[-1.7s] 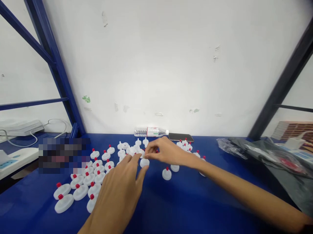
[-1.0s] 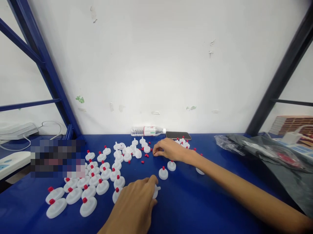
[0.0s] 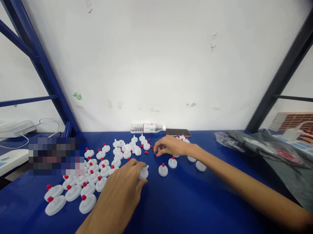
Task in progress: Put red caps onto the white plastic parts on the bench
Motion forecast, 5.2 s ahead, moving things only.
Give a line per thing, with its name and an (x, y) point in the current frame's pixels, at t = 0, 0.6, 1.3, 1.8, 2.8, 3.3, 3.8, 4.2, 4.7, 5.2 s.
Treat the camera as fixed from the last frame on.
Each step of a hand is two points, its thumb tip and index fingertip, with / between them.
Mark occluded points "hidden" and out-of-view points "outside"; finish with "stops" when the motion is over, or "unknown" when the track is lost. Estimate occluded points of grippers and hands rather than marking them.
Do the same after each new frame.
white plastic spouted lid: (144, 173) (142, 164) (152, 157) (162, 154) stops
white plastic spouted lid: hidden hidden hidden hidden (132, 155) (132, 158) (132, 155) (131, 154) (131, 156) (148, 163)
small red cap: (155, 153) (147, 155) hidden hidden (160, 149) stops
small red cap: hidden hidden hidden hidden hidden (153, 149) (141, 144) (137, 147) hidden hidden
left hand: (140, 177)/(146, 168) (139, 169)/(140, 149) (145, 173)/(143, 143) (145, 172)/(146, 155) (138, 157)/(137, 148) (136, 161)/(136, 151) (135, 158)/(134, 146) (134, 157)/(131, 143) (138, 157)/(133, 140) (135, 153)/(133, 139)
right hand: (157, 157)/(156, 155) (149, 156)/(147, 158) (151, 154)/(151, 160) (161, 145)/(163, 149) (138, 143)/(137, 146) (157, 149)/(155, 151) (143, 145)/(142, 147) (138, 149)/(136, 150) (137, 150)/(132, 154) (151, 160)/(148, 164)

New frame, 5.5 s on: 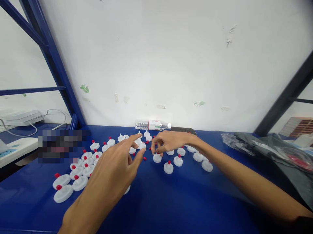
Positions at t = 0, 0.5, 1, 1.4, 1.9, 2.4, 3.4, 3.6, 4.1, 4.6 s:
white plastic spouted lid: (149, 138) (148, 138) (145, 140) (137, 146) (138, 150) (140, 149) (169, 145) (170, 146) (170, 146) hidden
left hand: (142, 147)/(141, 136) (140, 145)/(141, 136) (143, 145)/(136, 134) (140, 149)/(137, 139) (139, 154)/(138, 144) (140, 152)/(140, 143) (138, 141)/(137, 137) (138, 141)/(137, 137) (139, 141)/(138, 139) (136, 141)/(136, 139)
right hand: (160, 154)/(153, 156) (157, 138)/(146, 135) (145, 137)/(144, 136) (155, 143)/(153, 143) (165, 155)/(164, 156) (151, 143)/(148, 142) (165, 141)/(167, 145) (166, 142)/(168, 147) (167, 144)/(169, 146) (148, 140)/(144, 139)

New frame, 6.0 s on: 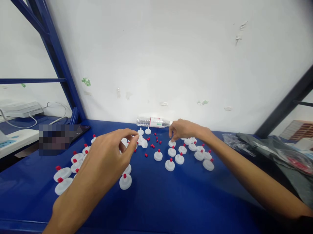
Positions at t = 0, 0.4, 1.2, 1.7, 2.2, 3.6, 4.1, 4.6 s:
white plastic spouted lid: (144, 144) (142, 143) (137, 140) (134, 137) (139, 139) (161, 147) stops
white plastic spouted lid: (148, 131) (148, 131) (148, 131) (148, 131) (148, 131) (148, 131) (148, 131) (133, 138)
small red cap: hidden hidden hidden hidden (149, 131) hidden (162, 142) (162, 142)
left hand: (139, 137)/(139, 138) (137, 136)/(137, 138) (147, 140)/(146, 136) (140, 139)/(142, 130) (144, 139)/(145, 131) (129, 128)/(131, 122) (125, 128)/(128, 123) (141, 136)/(140, 134)
right hand: (173, 141)/(173, 139) (143, 146)/(145, 139) (148, 132)/(144, 136) (161, 142)/(160, 144) (150, 133)/(149, 134) (157, 143)/(159, 141) (149, 129)/(149, 128) (146, 125)/(144, 131)

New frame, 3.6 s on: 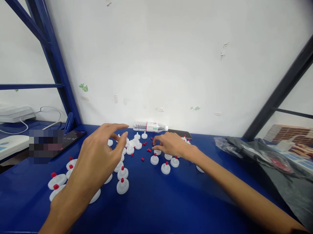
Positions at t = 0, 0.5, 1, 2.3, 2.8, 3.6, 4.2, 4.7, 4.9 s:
white plastic spouted lid: (144, 136) (144, 136) (131, 143) (136, 141) (138, 144) (155, 136) (165, 143) stops
left hand: (128, 133)/(130, 127) (125, 133)/(127, 129) (139, 141)/(138, 139) (138, 145)/(138, 136) (142, 145)/(143, 137) (140, 138)/(136, 126) (127, 135)/(123, 128) (129, 137)/(122, 123) (135, 140)/(134, 140)
right hand: (153, 147)/(155, 146) (146, 133)/(145, 133) (144, 131)/(142, 136) (151, 145)/(148, 137) (146, 147)/(148, 139) (154, 137)/(156, 137) (157, 132)/(158, 134) (141, 139)/(140, 140) (142, 134)/(142, 135)

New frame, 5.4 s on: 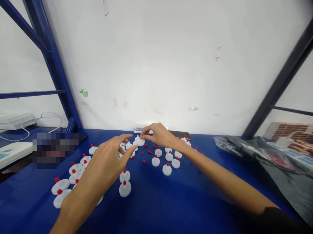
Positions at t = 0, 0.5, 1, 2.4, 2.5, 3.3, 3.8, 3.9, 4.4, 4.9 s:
white plastic spouted lid: (139, 141) (127, 143) (130, 145) (135, 143) (144, 140) (154, 147) stops
white plastic spouted lid: hidden hidden hidden hidden hidden (137, 139) (129, 140) (129, 142) (122, 140) (128, 144)
small red cap: hidden hidden (153, 146) (138, 137) (140, 137) (150, 141) (155, 143) stops
left hand: (137, 144)/(132, 137) (134, 142)/(130, 137) (137, 145)/(135, 141) (144, 146)/(134, 131) (140, 143)/(132, 131) (126, 141)/(125, 137) (135, 143)/(131, 132) (137, 142)/(133, 135) (131, 140)/(123, 134) (132, 145)/(129, 136)
right hand: (140, 138)/(140, 140) (151, 139)/(152, 141) (154, 147)/(154, 148) (139, 140)/(140, 137) (145, 138)/(146, 135) (141, 136)/(139, 134) (134, 134)/(133, 135) (134, 133)/(132, 136) (148, 139)/(149, 136) (139, 135)/(140, 137)

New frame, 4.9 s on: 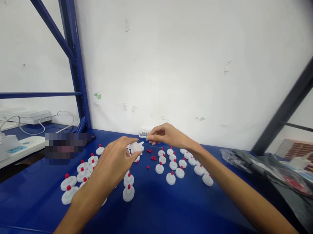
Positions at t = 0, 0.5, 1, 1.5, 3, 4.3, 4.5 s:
white plastic spouted lid: (137, 148) (142, 148) (164, 139) (165, 147) hidden hidden hidden
small red cap: hidden hidden hidden hidden (154, 157) (141, 134) hidden
left hand: (141, 149)/(138, 140) (148, 149)/(147, 145) (137, 137)/(133, 128) (130, 135)/(131, 129) (138, 142)/(134, 137) (143, 140)/(141, 127) (143, 140)/(142, 131)
right hand: (148, 140)/(148, 142) (145, 140)/(142, 146) (164, 132)/(164, 138) (164, 142)/(164, 143) (158, 155)/(153, 155) (140, 136)/(140, 134) (139, 136)/(138, 135)

